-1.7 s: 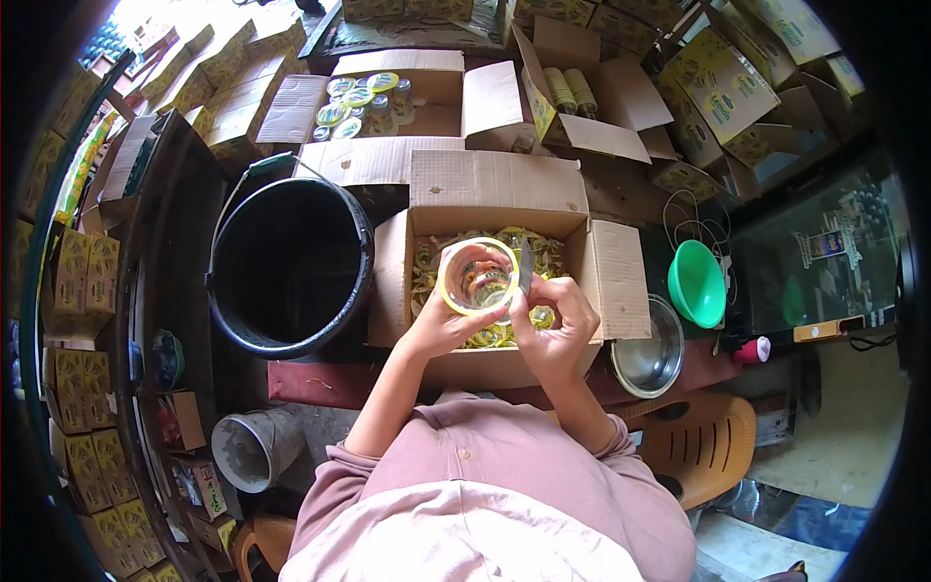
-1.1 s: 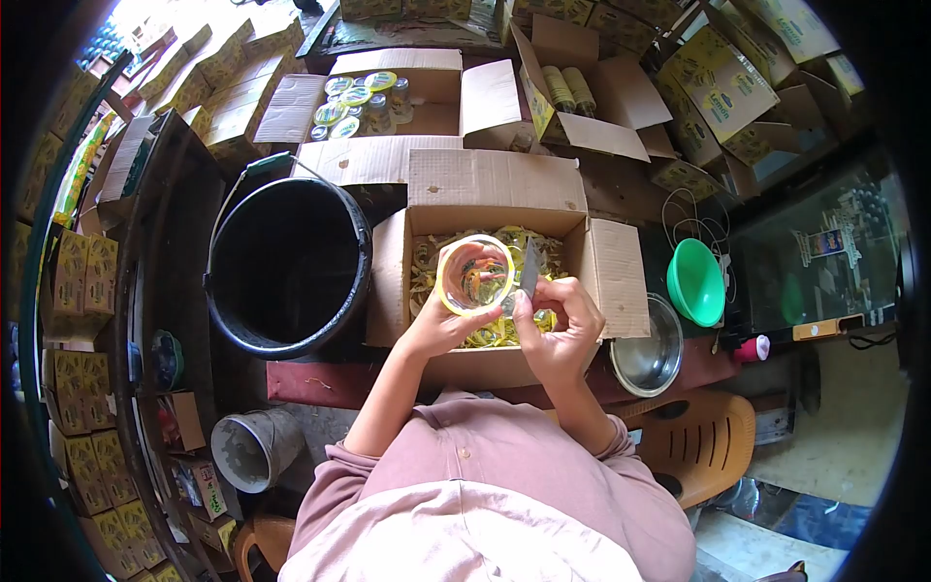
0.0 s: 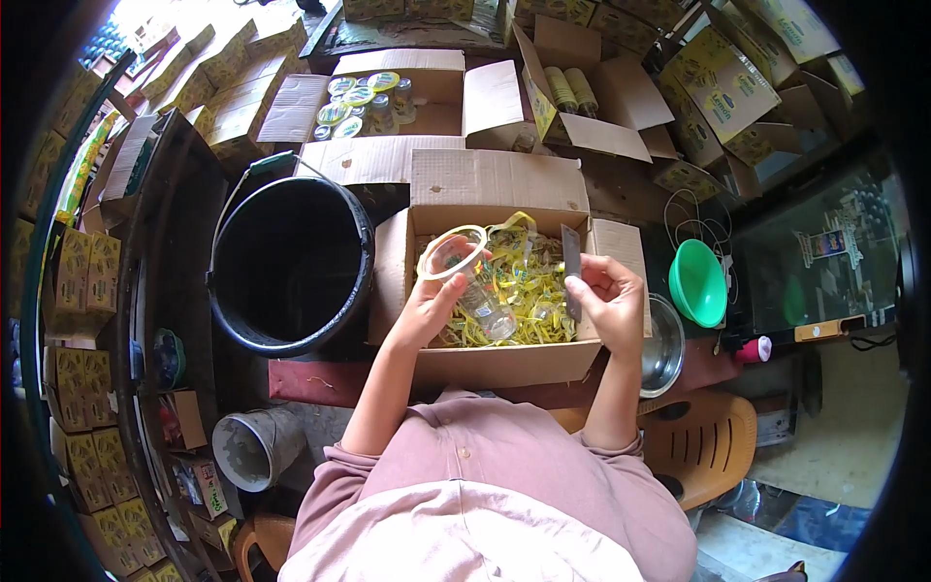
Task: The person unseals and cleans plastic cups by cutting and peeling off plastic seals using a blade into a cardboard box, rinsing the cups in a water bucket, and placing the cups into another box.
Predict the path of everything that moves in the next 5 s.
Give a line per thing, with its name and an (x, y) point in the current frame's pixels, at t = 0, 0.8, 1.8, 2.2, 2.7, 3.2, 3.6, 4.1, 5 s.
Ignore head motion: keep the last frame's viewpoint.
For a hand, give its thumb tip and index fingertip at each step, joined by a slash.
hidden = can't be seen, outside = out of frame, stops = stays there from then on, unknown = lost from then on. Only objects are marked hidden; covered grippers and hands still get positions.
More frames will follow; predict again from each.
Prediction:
clear plastic cup with yellow rim: (468, 279) (477, 262) (481, 272) (486, 280) (480, 274) (472, 290) (350, 250) (309, 255) (317, 255)
flat metal blade: (572, 262) (514, 256) (529, 260) (519, 260) (555, 251) (617, 305) (616, 326) (613, 329) (612, 343)
left hand: (463, 277)/(465, 238) (496, 292)/(476, 237) (501, 311)/(483, 239) (500, 322)/(495, 255) (496, 317)/(485, 250) (486, 327)/(472, 254) (295, 262)/(325, 219) (287, 271)/(309, 246) (277, 263)/(308, 244)
right hand: (570, 282)/(575, 262) (515, 280)/(522, 264) (532, 277)/(534, 258) (526, 278)/(526, 259) (554, 270)/(565, 245) (612, 310)/(629, 293) (611, 330)/(629, 316) (610, 331)/(628, 317) (621, 319)/(648, 308)

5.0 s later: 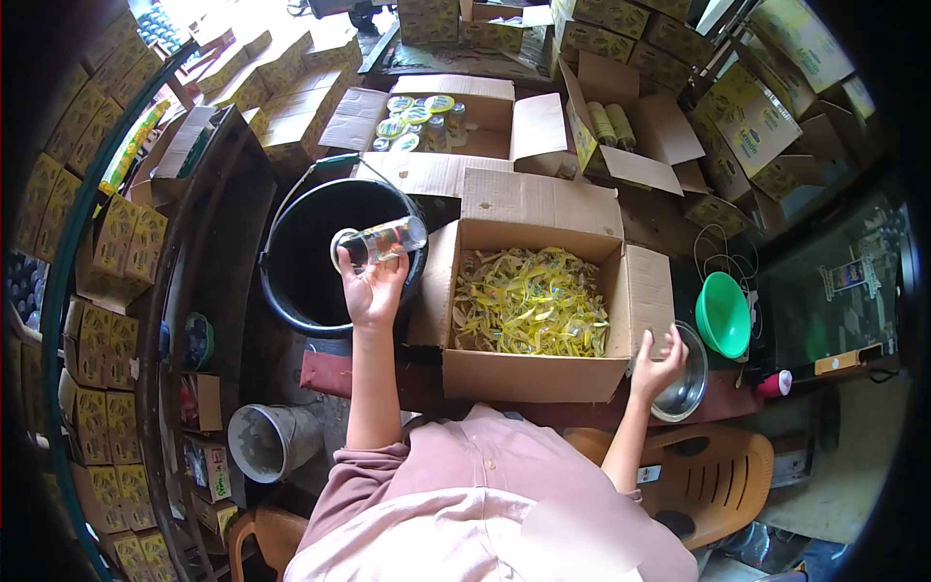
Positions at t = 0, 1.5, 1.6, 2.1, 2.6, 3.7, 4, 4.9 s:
clear plastic cup with yellow rim: (378, 243) (598, 146) (591, 148) (562, 182) (559, 180) hidden hidden hidden
clear plastic lemon drink cup: (457, 122) (457, 122) (457, 122) (457, 122) (457, 122) (474, 128) (474, 126) (492, 121)
left hand: (336, 249)/(368, 235) (350, 287)/(330, 274) (350, 289)/(331, 275) (351, 289)/(334, 278) (353, 288)/(337, 274) (349, 263)/(333, 255) (350, 265)/(335, 257) (349, 287)/(332, 274)
right hand: (648, 334)/(673, 324) (592, 156)/(610, 148) (586, 156)/(602, 148) (556, 197)/(560, 183) (604, 168)/(590, 153) (472, 126)/(480, 118) (473, 125)/(479, 117) (510, 130)/(523, 110)

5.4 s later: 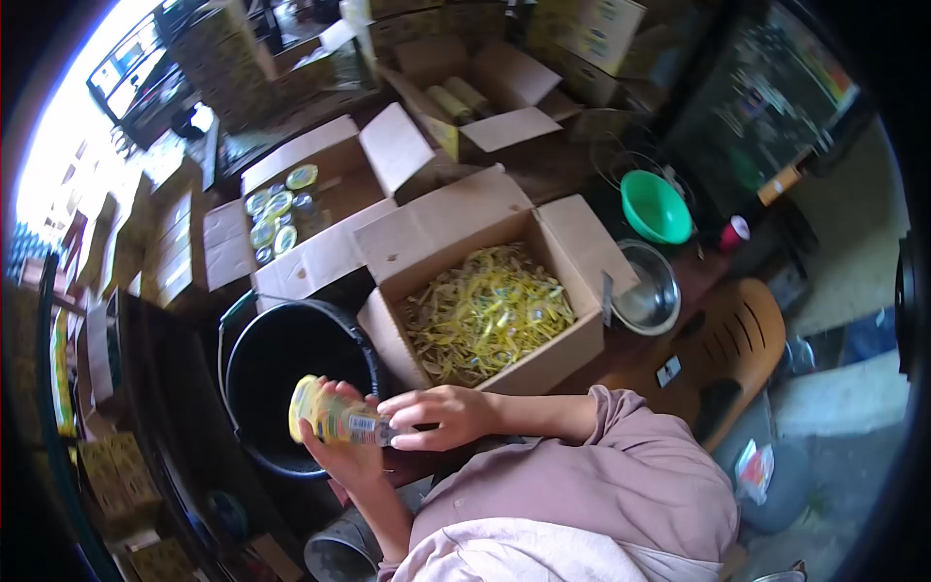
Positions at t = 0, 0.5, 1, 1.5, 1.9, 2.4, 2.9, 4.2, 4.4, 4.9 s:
flat metal blade: (607, 297) (606, 298) (611, 323) (315, 440) (269, 464) (266, 465) (265, 462) (243, 448) (247, 449) (265, 448)
clear plastic lemon drink cup: (340, 418) (299, 421) (305, 414) (316, 407) (315, 406) (315, 412) (316, 411) (302, 402) (302, 401) (310, 399)
yellow lemon-print cup seal: (303, 409) (271, 421) (296, 413) (314, 406) (311, 407) (310, 413) (312, 413) (296, 404) (296, 403) (305, 401)
left hand: (298, 430)/(320, 385) (288, 413)/(273, 398) (322, 408)/(286, 403) (342, 418)/(300, 393) (336, 416)/(292, 392) (340, 425)/(294, 395) (340, 425)/(297, 396) (321, 410)/(272, 396) (322, 409)/(272, 395) (330, 408)/(280, 392)
right hand: (408, 438)/(401, 432) (607, 300)/(620, 306) (616, 306)/(622, 303) (386, 394)/(362, 383) (346, 420)/(310, 419) (340, 418)/(308, 424) (335, 410)/(307, 426) (313, 417)/(292, 412) (319, 415)/(293, 413) (339, 416)/(312, 413)

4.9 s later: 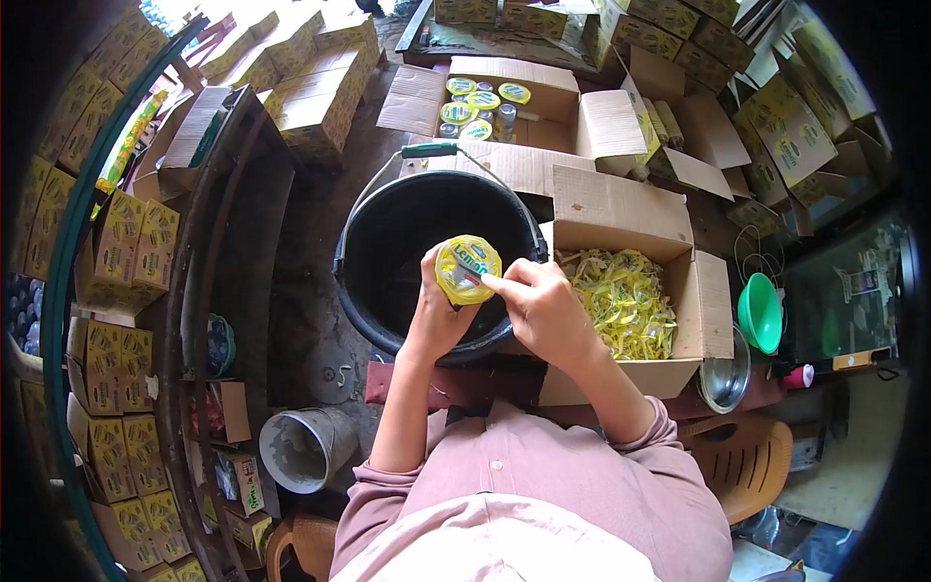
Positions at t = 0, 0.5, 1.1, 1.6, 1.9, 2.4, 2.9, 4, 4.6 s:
flat metal blade: (470, 275) (547, 275) (555, 303) (573, 295) (571, 289) (590, 270) (595, 269) (572, 262) (509, 266)
clear plastic lemon drink cup: (467, 272) (445, 266) (399, 264) (413, 303) (409, 297) (403, 315) (410, 301) (471, 258) (463, 267)
yellow lemon-print cup seal: (468, 269) (460, 256) (445, 262) (450, 310) (448, 301) (440, 319) (446, 301) (486, 250) (475, 261)
left hand: (485, 292)/(450, 244) (462, 281)/(440, 231) (426, 273)/(426, 246) (433, 318)/(434, 282) (427, 318)/(424, 285) (421, 335)/(414, 306) (429, 324)/(418, 297) (475, 288)/(462, 221) (471, 284)/(446, 242)
right hand: (512, 301)/(489, 282) (576, 300)/(566, 280) (577, 327)/(572, 305) (589, 320)/(589, 295) (588, 315)/(590, 291) (603, 300)/(606, 278) (607, 295)/(611, 275) (574, 290)/(583, 271) (547, 278)/(531, 265)

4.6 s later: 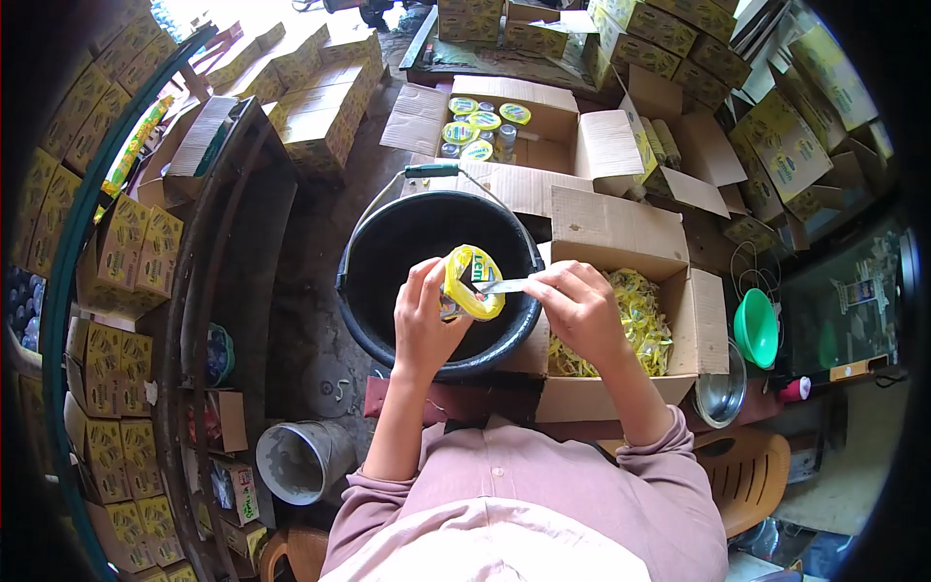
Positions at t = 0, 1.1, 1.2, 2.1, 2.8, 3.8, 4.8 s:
flat metal blade: (508, 287) (491, 287) (488, 284) (491, 291) (498, 295) (487, 276) (496, 314)
clear plastic lemon drink cup: (463, 287) (464, 287) (465, 288) (471, 299) (471, 319) (464, 303) (475, 314)
yellow lemon-print cup seal: (474, 281) (472, 276) (473, 276) (481, 287) (484, 297) (472, 283) (481, 307)
left hand: (470, 303)/(447, 262) (479, 308)/(457, 271) (481, 308)/(458, 272) (490, 325)/(474, 283) (484, 343)/(486, 303) (479, 324)/(471, 279) (503, 321)/(452, 293)
right hand: (544, 298)/(528, 285) (526, 289)/(506, 261) (520, 292)/(502, 259) (527, 294)/(507, 260) (529, 285)/(509, 268) (518, 272)/(487, 238) (533, 289)/(502, 269)

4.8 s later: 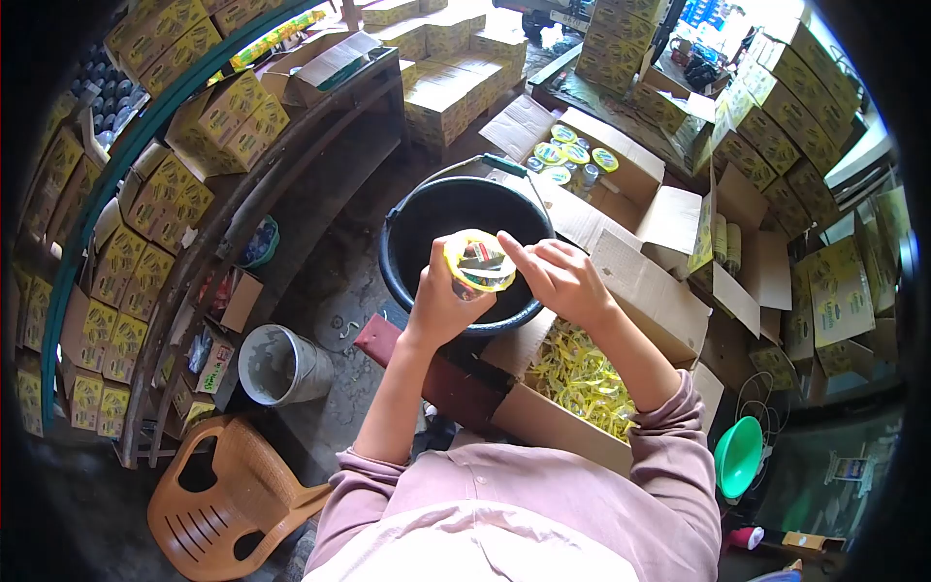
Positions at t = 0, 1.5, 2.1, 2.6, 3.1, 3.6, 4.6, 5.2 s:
flat metal blade: (487, 266) (507, 251) (515, 238) (529, 230) (542, 223) (606, 363) (530, 271) (531, 272)
clear plastic lemon drink cup: (476, 269) (495, 296) (502, 268) (505, 301) (494, 282) (490, 267) (483, 277) (487, 283)
yellow lemon-print cup seal: (480, 259) (512, 259) (514, 252) (528, 273) (565, 219) (615, 364) stops
left hand: (495, 288)/(466, 243) (485, 302)/(525, 293) (516, 289)/(508, 241) (510, 325)/(535, 299) (500, 316)/(517, 261) (511, 288)/(497, 240) (513, 304)/(479, 243) (518, 308)/(483, 255)
right hand: (527, 268)/(503, 228) (535, 261)/(521, 235) (545, 256)/(528, 220) (538, 268)/(527, 242) (576, 235)/(571, 222) (594, 373)/(597, 370) (528, 293)/(535, 282) (528, 294)/(533, 282)

